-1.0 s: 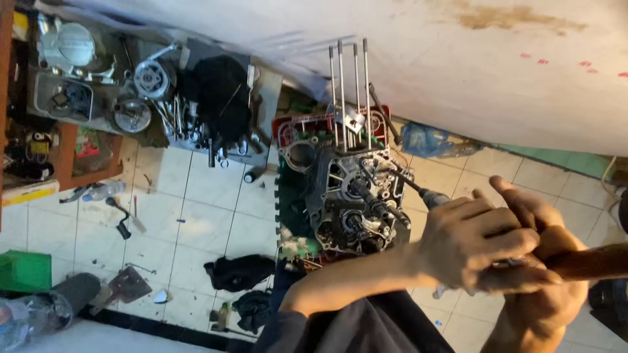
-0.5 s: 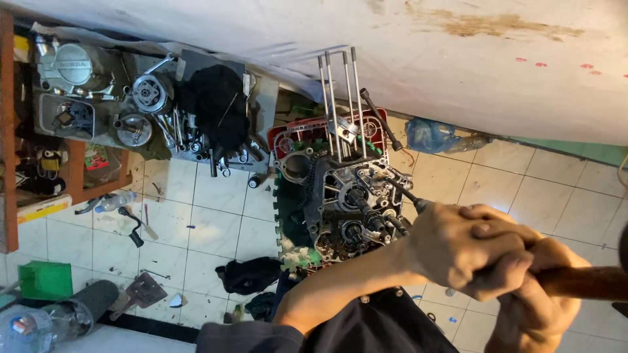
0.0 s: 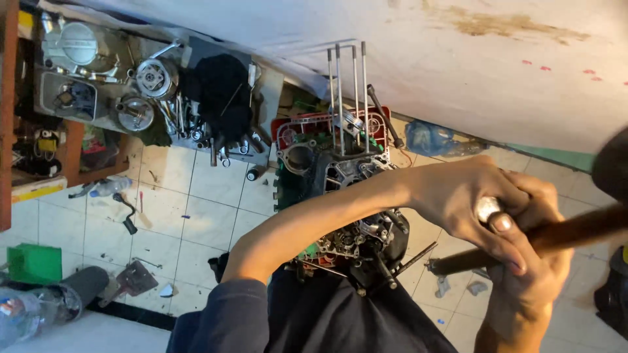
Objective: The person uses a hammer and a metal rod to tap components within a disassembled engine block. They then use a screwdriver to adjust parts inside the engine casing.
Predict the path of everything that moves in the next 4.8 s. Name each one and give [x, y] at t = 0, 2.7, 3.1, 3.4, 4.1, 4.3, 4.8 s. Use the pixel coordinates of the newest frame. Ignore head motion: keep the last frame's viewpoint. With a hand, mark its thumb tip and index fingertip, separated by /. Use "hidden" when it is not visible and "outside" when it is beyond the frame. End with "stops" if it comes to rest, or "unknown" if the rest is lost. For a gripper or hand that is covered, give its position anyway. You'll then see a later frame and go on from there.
rubber mallet with wooden handle: [589, 226] hidden [532, 240] [552, 231] [525, 262] [523, 263] [466, 224]
steel impact driver body: [487, 208] [450, 247] [446, 252] [442, 246] [429, 237] [428, 240] hidden
left hand: [519, 256]/[517, 249] [492, 275]/[485, 259] [492, 263]/[478, 253] [470, 283]/[485, 263] [484, 267]/[475, 248] [488, 274]/[483, 255] [466, 264]/[475, 238]

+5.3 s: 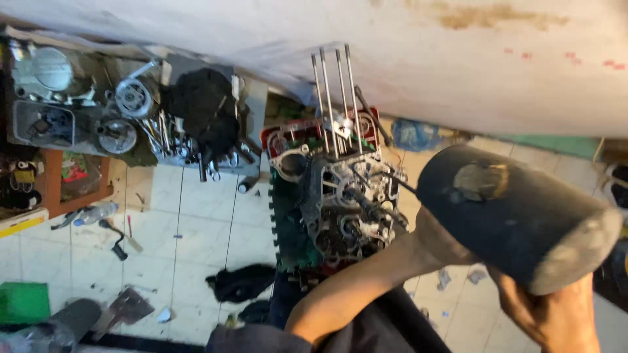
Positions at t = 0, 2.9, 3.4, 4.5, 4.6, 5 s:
rubber mallet with wooden handle: [518, 221] hidden [588, 332] [613, 297] outside outside
steel impact driver body: hidden [494, 236] [487, 167] [403, 271] [410, 276] [466, 349]
long screwdriver bit rod: [404, 184] hidden hidden [449, 284] [461, 285] [496, 315]
left hand: [506, 239]/[510, 213] [474, 262]/[482, 251] [499, 193]/[487, 190] [384, 255]/[382, 262] [385, 256]/[389, 268] [453, 350]/[469, 330]

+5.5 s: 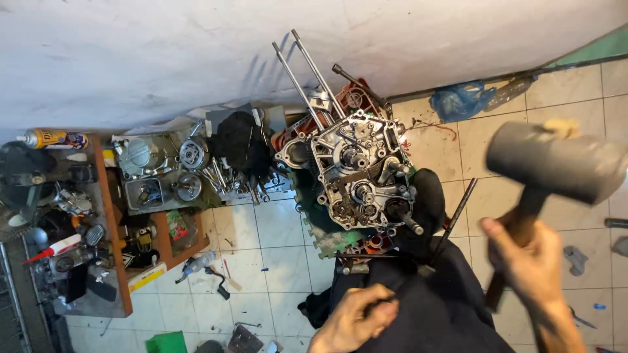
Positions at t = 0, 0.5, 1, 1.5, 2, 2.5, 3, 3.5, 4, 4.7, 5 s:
rubber mallet with wooden handle: [545, 176] [421, 249] [219, 211] [223, 204] [211, 190] [234, 135] [236, 126] stops
steel impact driver body: [365, 311] [316, 297] [238, 258] [179, 237] [199, 245] [190, 258] [204, 234] [259, 247] [241, 328] [251, 289] [244, 223]
long screwdriver bit rod: [407, 286] [294, 225] [226, 215] [188, 199] [188, 199] [177, 224] [148, 195] [149, 206] [201, 332] [214, 276] [226, 223]
left hand: [395, 306]/[394, 309] [300, 253]/[315, 253] [234, 237]/[251, 235] [184, 215]/[200, 219] [197, 219]/[206, 220] [186, 238]/[195, 240] [148, 208]/[167, 212] [158, 202]/[174, 228] [220, 305]/[211, 300] [226, 261]/[225, 272] [221, 213]/[234, 216]
right hand: [482, 233]/[491, 245] [434, 291]/[440, 271] [278, 274]/[280, 246] [281, 254]/[292, 231] [261, 227]/[267, 207] [263, 164]/[264, 150] [231, 256]/[236, 242] [253, 278]/[258, 268] [270, 330]/[267, 347] [264, 304]/[279, 291] [239, 242]/[250, 242]

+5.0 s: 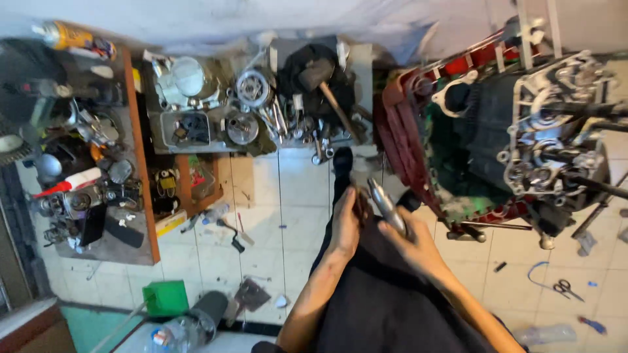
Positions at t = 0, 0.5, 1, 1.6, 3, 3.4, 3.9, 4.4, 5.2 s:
steel impact driver body: [388, 209] [323, 185] [314, 128] [311, 108] [310, 123] stops
long screwdriver bit rod: [359, 206] [314, 175] [304, 127] hidden hidden hidden hidden hidden hidden
yellow utility knife: hidden hidden hidden hidden [311, 147] [308, 145] [294, 136] [326, 168] [386, 147]
left hand: [354, 193]/[368, 198] [331, 178]/[326, 174] [321, 134]/[307, 132] [323, 125]/[315, 108] [305, 153]/[303, 148] [297, 136]/[292, 137] [303, 139]/[295, 146] [318, 180]/[314, 179] [388, 148]/[391, 134]
right hand: [381, 232]/[386, 231] [336, 215]/[337, 187] [403, 236]/[403, 232] [400, 230]/[401, 227] [405, 207]/[405, 203] [383, 191]/[383, 192] [377, 195]/[379, 195] [349, 180]/[345, 179] [396, 166]/[390, 170]

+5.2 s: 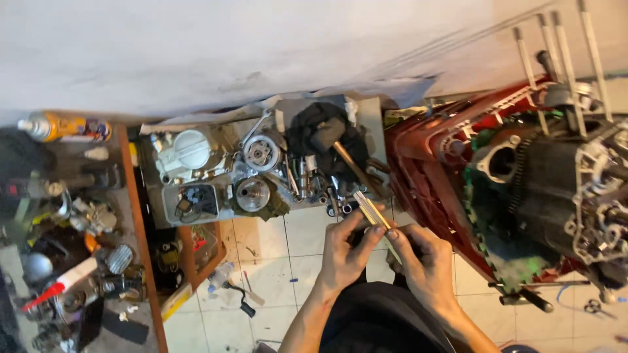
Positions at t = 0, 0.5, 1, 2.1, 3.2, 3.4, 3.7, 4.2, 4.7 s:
yellow utility knife: [377, 220] [441, 249] [530, 340] outside outside outside stops
left hand: [379, 228]/[380, 208] [449, 262]/[454, 254] outside/[577, 349] outside outside outside [627, 201]/[627, 178] outside/[626, 183] outside/[627, 184]
right hand: [390, 236]/[385, 238] [444, 266]/[446, 289] [485, 340]/[487, 325] outside outside outside stops

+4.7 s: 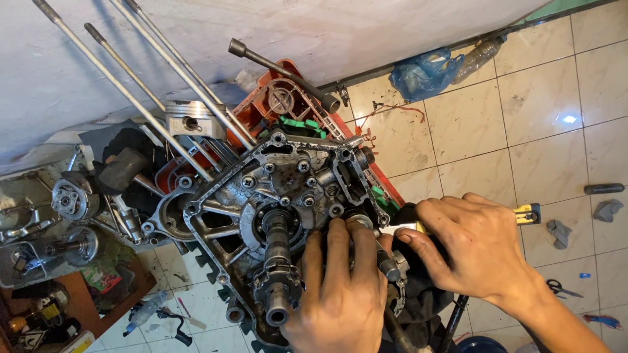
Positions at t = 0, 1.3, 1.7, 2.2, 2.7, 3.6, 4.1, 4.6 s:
yellow utility knife: [466, 222] [464, 181] [465, 187] [468, 195] [472, 201] [476, 213] [474, 203] [471, 204]
left hand: [376, 242]/[351, 226] [394, 236]/[340, 229] [392, 234]/[343, 225] [375, 236]/[348, 229] [379, 235]/[349, 233] [388, 245]/[353, 243] [390, 233]/[356, 242] [388, 233]/[355, 242]
right hand: [403, 236]/[420, 224] [402, 226]/[387, 201] [403, 228]/[383, 204] [403, 235]/[389, 211] [407, 234]/[381, 204] [407, 233]/[415, 218] [406, 222]/[411, 204] [406, 220]/[416, 213]

